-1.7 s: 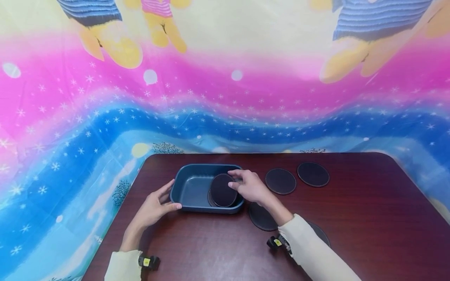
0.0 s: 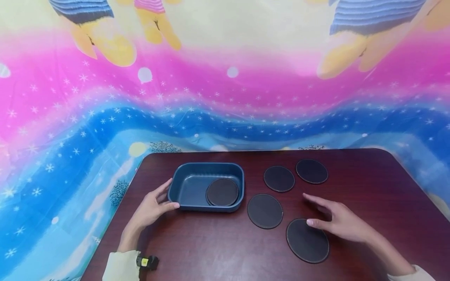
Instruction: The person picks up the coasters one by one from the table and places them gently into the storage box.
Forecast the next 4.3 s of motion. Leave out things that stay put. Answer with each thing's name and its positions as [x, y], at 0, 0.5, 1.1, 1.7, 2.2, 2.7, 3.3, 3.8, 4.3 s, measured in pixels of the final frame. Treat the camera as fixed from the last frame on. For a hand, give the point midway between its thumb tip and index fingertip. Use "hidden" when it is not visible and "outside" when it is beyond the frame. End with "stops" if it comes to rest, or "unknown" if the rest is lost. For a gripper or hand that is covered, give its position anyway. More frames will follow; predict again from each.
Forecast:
round dark brown coaster: [307, 240] [307, 240] [309, 239] [314, 236] [310, 220] [306, 208] [302, 194] [298, 187] [298, 180]
right hand: [307, 208] [308, 230] [309, 231] [318, 225] [321, 213] [319, 199] [317, 189] [313, 182] [313, 176]

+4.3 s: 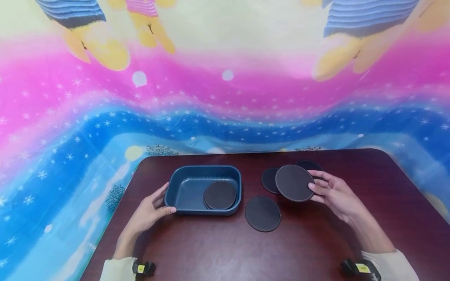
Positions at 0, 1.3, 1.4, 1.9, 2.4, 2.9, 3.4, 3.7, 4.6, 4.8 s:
round dark brown coaster: [295, 183] [295, 181] [293, 180] [277, 179] [265, 178] [257, 179] [248, 179] [244, 180] [231, 181] [230, 181]
right hand: [310, 178] [311, 176] [309, 176] [293, 173] [280, 173] [271, 173] [263, 173] [258, 174] [245, 174] [244, 174]

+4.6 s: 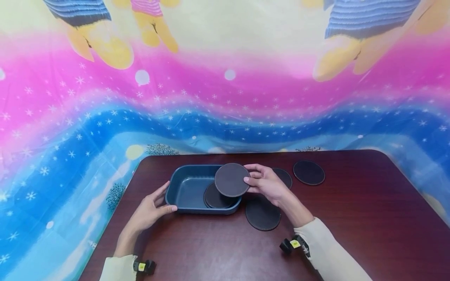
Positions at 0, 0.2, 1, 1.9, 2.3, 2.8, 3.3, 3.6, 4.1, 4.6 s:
round dark brown coaster: [232, 180] [230, 180] [224, 183] [221, 185] [219, 186] [220, 186] [220, 187] [220, 193] stops
right hand: [246, 173] [244, 173] [237, 175] [232, 177] [231, 176] [230, 176] [229, 177] [230, 174] [258, 177] [271, 183]

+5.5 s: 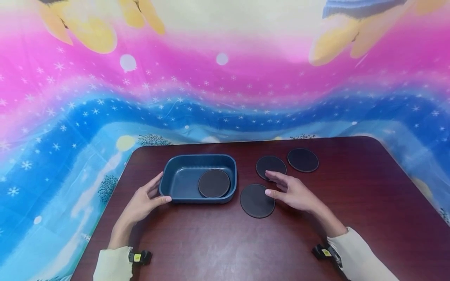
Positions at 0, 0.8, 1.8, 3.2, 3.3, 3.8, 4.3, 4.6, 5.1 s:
round dark brown coaster: [257, 201] [257, 201] [258, 201] [265, 176] [265, 175] [265, 171] [265, 169] [264, 169] [265, 166]
right hand: [268, 182] [265, 190] [262, 198] [275, 168] [276, 167] [277, 164] [277, 163] stops

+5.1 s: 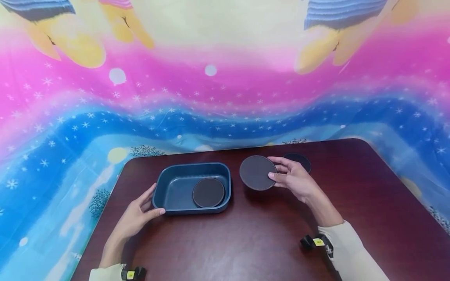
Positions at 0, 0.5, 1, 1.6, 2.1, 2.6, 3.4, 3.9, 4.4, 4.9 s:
round dark brown coaster: [258, 173] [257, 175] [251, 177] [241, 175] [234, 176] [227, 177] [219, 179] [215, 180] [213, 182] [211, 184]
right hand: [271, 167] [270, 169] [263, 171] [252, 168] [246, 168] [238, 170] [229, 172] [225, 173] [222, 174] [220, 176]

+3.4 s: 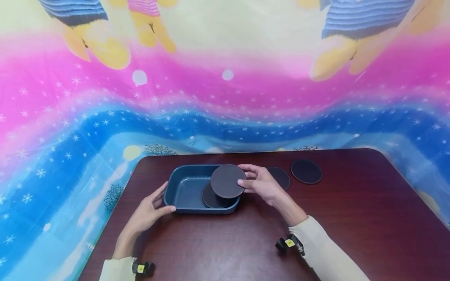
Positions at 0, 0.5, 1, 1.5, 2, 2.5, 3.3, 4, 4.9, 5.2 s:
round dark brown coaster: [229, 181] [225, 181] [222, 184] [220, 186] [220, 188] [220, 189] [222, 193] stops
right hand: [239, 174] [235, 175] [233, 176] [230, 178] [229, 179] [227, 179] [242, 173] [275, 170] [305, 163] [309, 162]

